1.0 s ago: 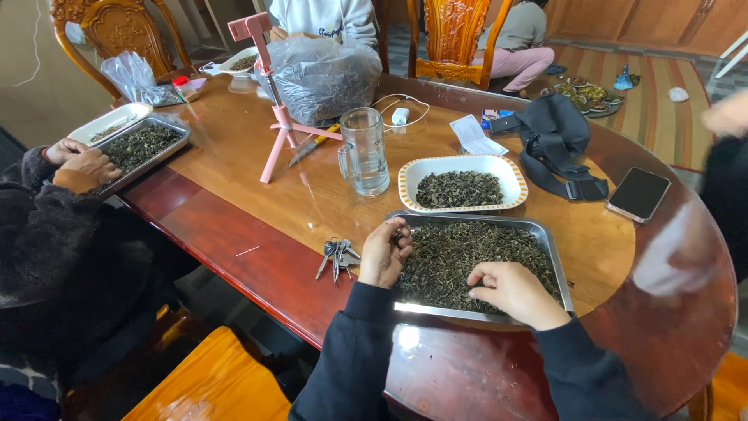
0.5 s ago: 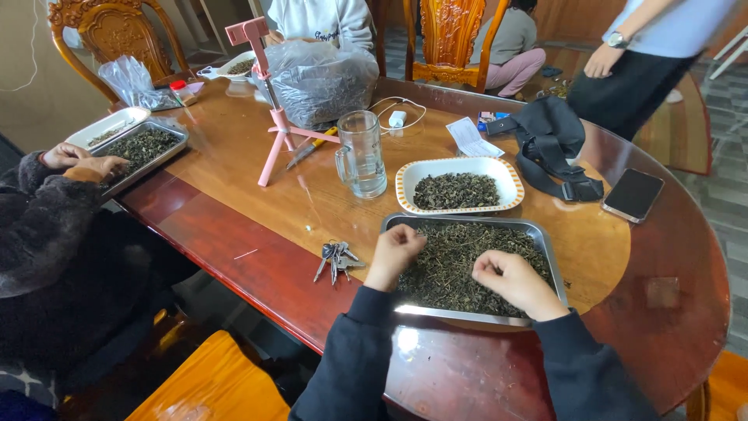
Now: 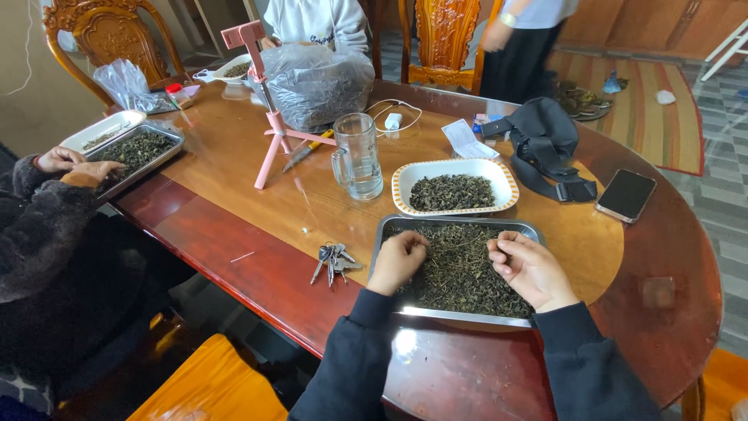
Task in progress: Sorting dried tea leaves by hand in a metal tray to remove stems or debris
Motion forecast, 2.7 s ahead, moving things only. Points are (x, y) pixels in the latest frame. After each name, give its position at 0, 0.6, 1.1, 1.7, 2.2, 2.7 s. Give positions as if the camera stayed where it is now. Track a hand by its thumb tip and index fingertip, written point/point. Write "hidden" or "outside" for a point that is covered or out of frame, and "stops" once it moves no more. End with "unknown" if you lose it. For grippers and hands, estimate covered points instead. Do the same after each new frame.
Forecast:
left hand: (419, 248)/(427, 246) (428, 260)/(425, 259) (407, 232)/(410, 236) (382, 219)/(395, 226) (420, 248)/(408, 244) (409, 242)/(406, 248)
right hand: (500, 245)/(499, 238) (499, 244)/(491, 237) (499, 243)/(490, 237) (441, 274)/(437, 270) (483, 244)/(479, 243) (477, 255)/(464, 252)

